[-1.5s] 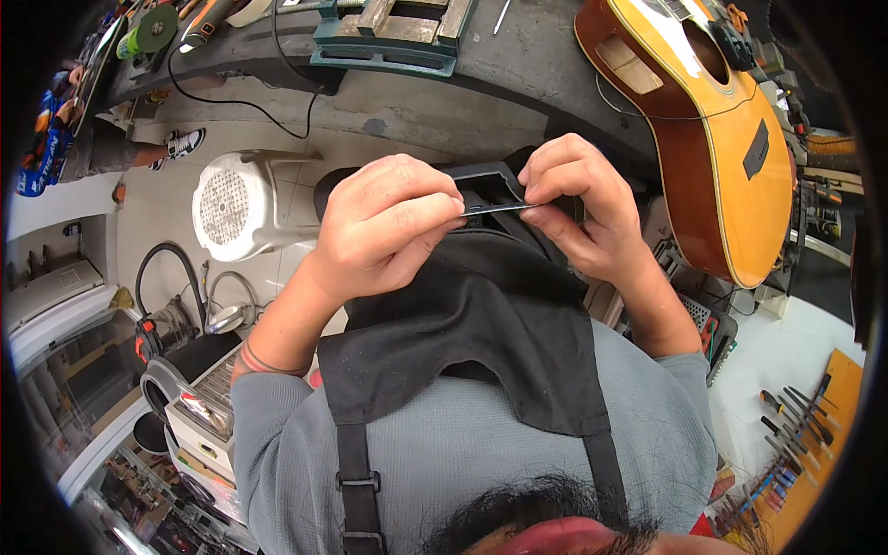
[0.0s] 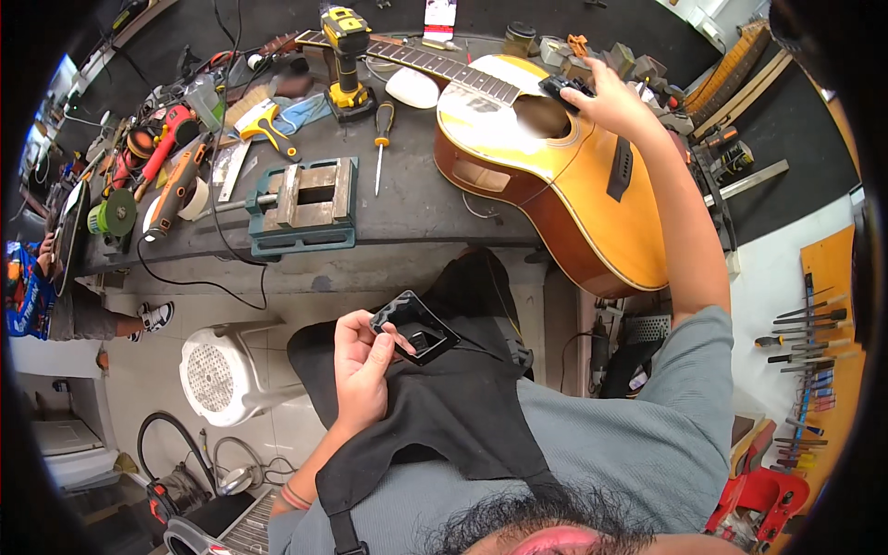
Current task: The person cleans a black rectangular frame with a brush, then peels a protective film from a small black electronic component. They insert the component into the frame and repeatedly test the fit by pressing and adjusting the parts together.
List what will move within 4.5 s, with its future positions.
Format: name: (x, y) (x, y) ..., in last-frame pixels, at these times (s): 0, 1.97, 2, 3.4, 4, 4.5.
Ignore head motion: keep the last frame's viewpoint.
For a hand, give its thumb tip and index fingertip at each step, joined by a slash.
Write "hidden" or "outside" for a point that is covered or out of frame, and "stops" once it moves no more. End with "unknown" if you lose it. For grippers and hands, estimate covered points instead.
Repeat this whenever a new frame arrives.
black rectangular mounting frame: (415, 327) (341, 340) (341, 340) (407, 318) (414, 303) (412, 315)
black guitar preamp module with wire: (566, 92) (337, 194) (335, 195) hidden hidden hidden
left hand: (384, 334)/(373, 316) (326, 335)/(324, 336) (327, 335)/(325, 337) (374, 310)/(375, 315) (383, 298)/(384, 300) (385, 311)/(385, 310)
right hand: (571, 89)/(590, 63) (419, 95)/(261, 180) (422, 97)/(266, 173) outside/(294, 22) (426, 56)/(322, 96) (385, 49)/(279, 102)

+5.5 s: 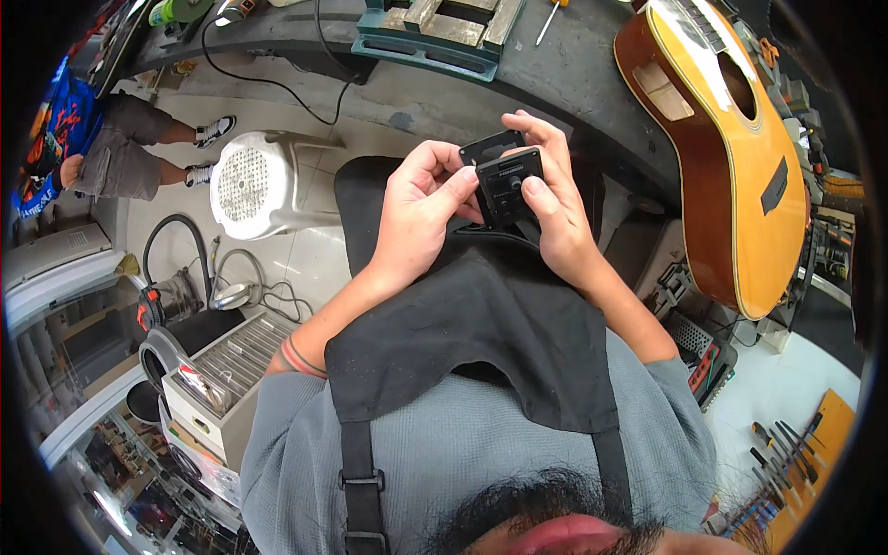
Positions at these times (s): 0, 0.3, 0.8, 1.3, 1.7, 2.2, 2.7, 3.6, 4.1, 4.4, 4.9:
black rectangular mounting frame: (497, 172) (501, 176) (500, 190) (488, 217) (476, 245) (482, 246) (480, 241) (481, 204) (484, 205) stops
black guitar preamp module with wire: (511, 186) (511, 191) (500, 190) (486, 229) (478, 254) (484, 252) (481, 247) (481, 204) (484, 206) (483, 208) (490, 211)
left hand: (471, 166)/(469, 166) (476, 172)/(477, 170) (466, 175)/(470, 173) (439, 227)/(457, 201) (445, 283)/(451, 234) (450, 274)/(454, 238) (450, 245)/(446, 224) (483, 234)/(488, 177) (482, 235)/(489, 180) (481, 235)/(491, 180) (465, 229)/(467, 191)
right hand: (525, 184)/(502, 157) (529, 188)/(498, 166) (531, 196)/(526, 157) (517, 237)/(508, 198) (516, 257)/(511, 228) (521, 255)/(515, 232) (519, 246)/(516, 227) (515, 198)/(507, 185) (518, 201)/(511, 185) (518, 197)/(510, 186) (516, 226)/(526, 205)

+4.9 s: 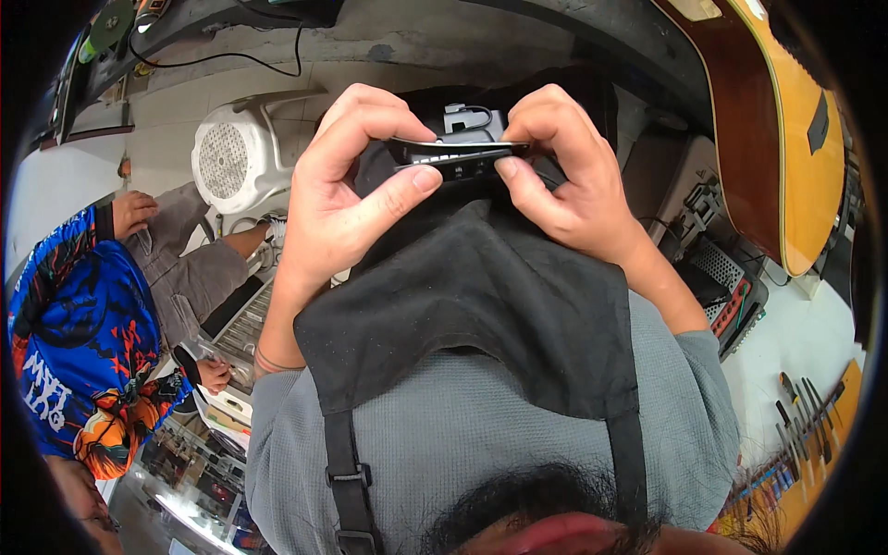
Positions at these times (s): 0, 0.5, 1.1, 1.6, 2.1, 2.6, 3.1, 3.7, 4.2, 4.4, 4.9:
black rectangular mounting frame: (459, 151) (475, 190) (481, 198) (456, 141) (415, 121) (420, 113) (438, 114) (431, 77) (431, 96) (431, 101) (478, 128)
black guitar preamp module with wire: (463, 150) (471, 162) (471, 161) (457, 150) (415, 123) (420, 114) (437, 118) (431, 80) (431, 98) (431, 103) (478, 115)
left hand: (433, 179)/(427, 130) (456, 204)/(463, 179) (452, 205)/(466, 190) (408, 148)/(408, 129) (370, 93)/(381, 101) (413, 118)/(405, 77) (448, 88)/(437, 87) (411, 47)/(406, 52) (405, 70)/(403, 74) (402, 74)/(401, 81) (443, 143)/(438, 129)
right hand: (503, 163)/(511, 136) (503, 186)/(504, 169) (504, 191)/(506, 177) (503, 147)/(504, 129) (451, 102)/(449, 102) (458, 103)/(457, 94) (461, 93)/(461, 82) (465, 71)/(463, 71) (461, 76)/(466, 80) (459, 80)/(462, 83) (512, 140)/(521, 116)

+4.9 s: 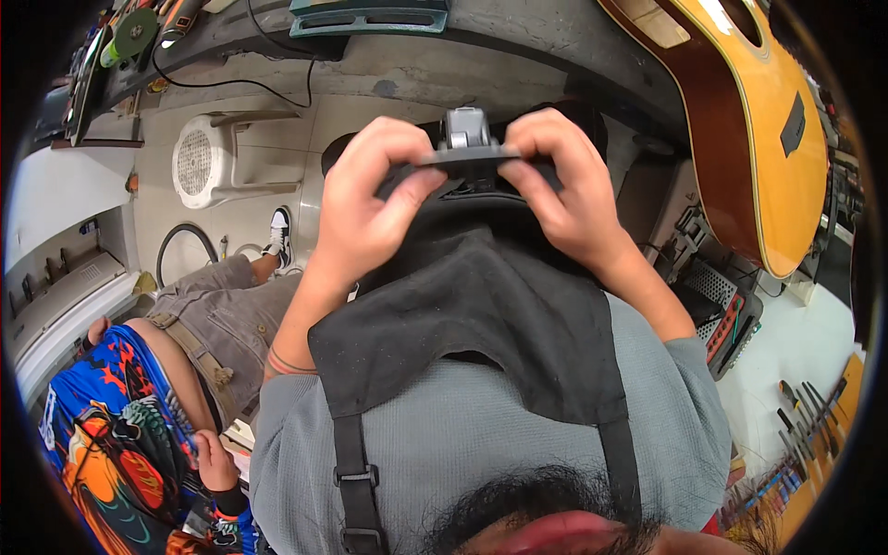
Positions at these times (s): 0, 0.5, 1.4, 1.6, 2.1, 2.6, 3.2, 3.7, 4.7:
black rectangular mounting frame: (469, 158) (464, 200) (462, 157) (465, 166) (454, 176) (444, 137) (447, 143) (437, 149) (451, 155)
black guitar preamp module with wire: (469, 144) (464, 200) (462, 161) (466, 168) (456, 177) (444, 139) (450, 151) (437, 153) (452, 159)
left hand: (432, 174)/(427, 158) (427, 205)/(415, 209) (437, 148)/(432, 145) (441, 153)/(439, 151) (426, 164)/(428, 162) (412, 126)/(414, 122) (421, 136)/(411, 126) (411, 152)/(396, 142) (426, 136)/(420, 132)
right hand: (503, 170)/(513, 144) (501, 230)/(516, 217) (491, 143)/(493, 149) (491, 148)/(491, 158) (481, 153)/(478, 160) (476, 115)/(471, 117) (478, 129)/(481, 124) (468, 149)/(478, 128) (473, 128)/(478, 130)

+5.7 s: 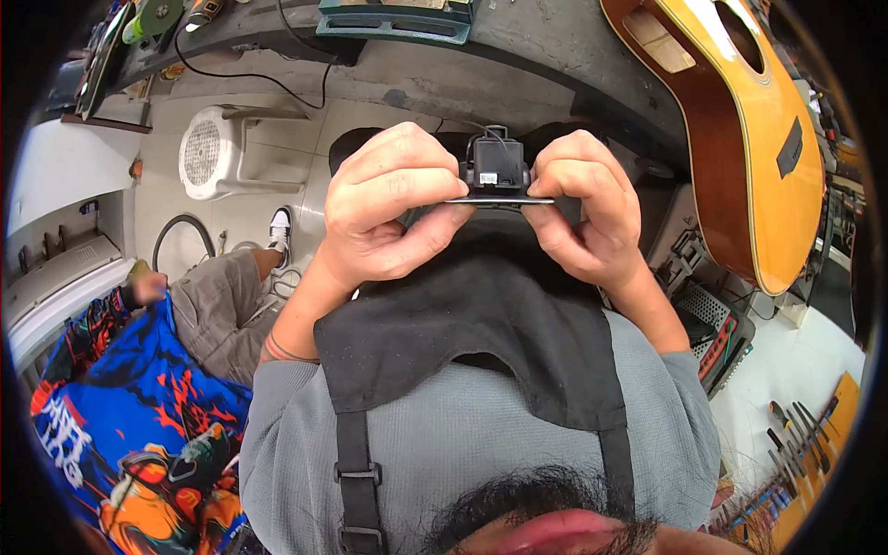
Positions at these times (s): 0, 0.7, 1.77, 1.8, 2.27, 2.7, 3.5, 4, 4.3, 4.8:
black rectangular mounting frame: (497, 201) (482, 184) (476, 152) (474, 150) (470, 146) (474, 148) (477, 150) (471, 224) (476, 236) (480, 244)
black guitar preamp module with wire: (495, 169) (482, 187) (479, 155) (477, 153) (472, 148) (474, 151) (477, 154) (460, 210) (467, 230) (470, 238)
left hand: (461, 205)/(463, 188) (456, 156)/(457, 157) (454, 139)/(450, 124) (449, 137)/(445, 124) (431, 136)/(428, 120) (430, 142)/(424, 125) (429, 146)/(420, 129) (447, 218)/(382, 217) (438, 233)/(386, 234) (439, 248)/(392, 243)
right hand: (522, 204)/(537, 188) (497, 152)/(495, 156) (517, 102)/(496, 114) (519, 105)/(496, 117) (513, 151)/(508, 132) (519, 155)/(521, 133) (521, 158)/(528, 136) (534, 228)/(547, 222) (539, 227)/(557, 241) (542, 238)/(562, 253)

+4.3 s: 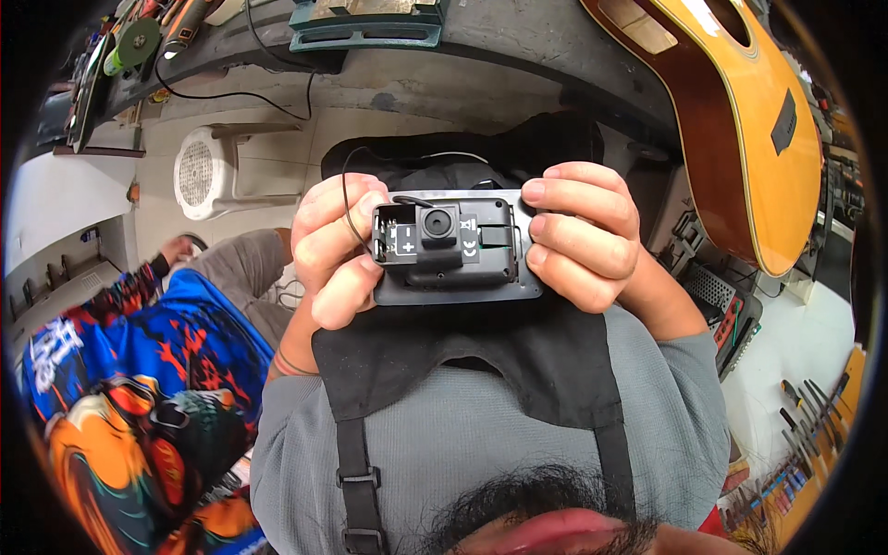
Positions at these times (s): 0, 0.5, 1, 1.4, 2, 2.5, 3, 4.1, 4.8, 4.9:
black rectangular mounting frame: (455, 247) (460, 255) (459, 258) (457, 260) (402, 223) (427, 126) (457, 151) (442, 171) (425, 168) (425, 165)
black guitar preamp module with wire: (445, 241) (449, 249) (445, 253) (444, 255) (390, 219) (428, 130) (458, 154) (443, 173) (428, 167) (429, 164)
left hand: (418, 246)/(366, 253) (422, 260)/(372, 262) (421, 270)/(370, 267) (419, 268)/(368, 264) (373, 229)/(317, 225) (388, 134)/(380, 123) (417, 158)/(409, 148) (401, 176)/(395, 170) (388, 171)/(379, 157) (388, 171)/(380, 152)
right hand: (521, 231)/(537, 246) (524, 242)/(542, 259) (526, 244)/(538, 260) (524, 243)/(541, 262) (477, 206)/(482, 222) (473, 120)/(478, 118) (502, 167)/(503, 139) (485, 163)/(485, 159) (468, 143)/(466, 146) (469, 142)/(466, 142)

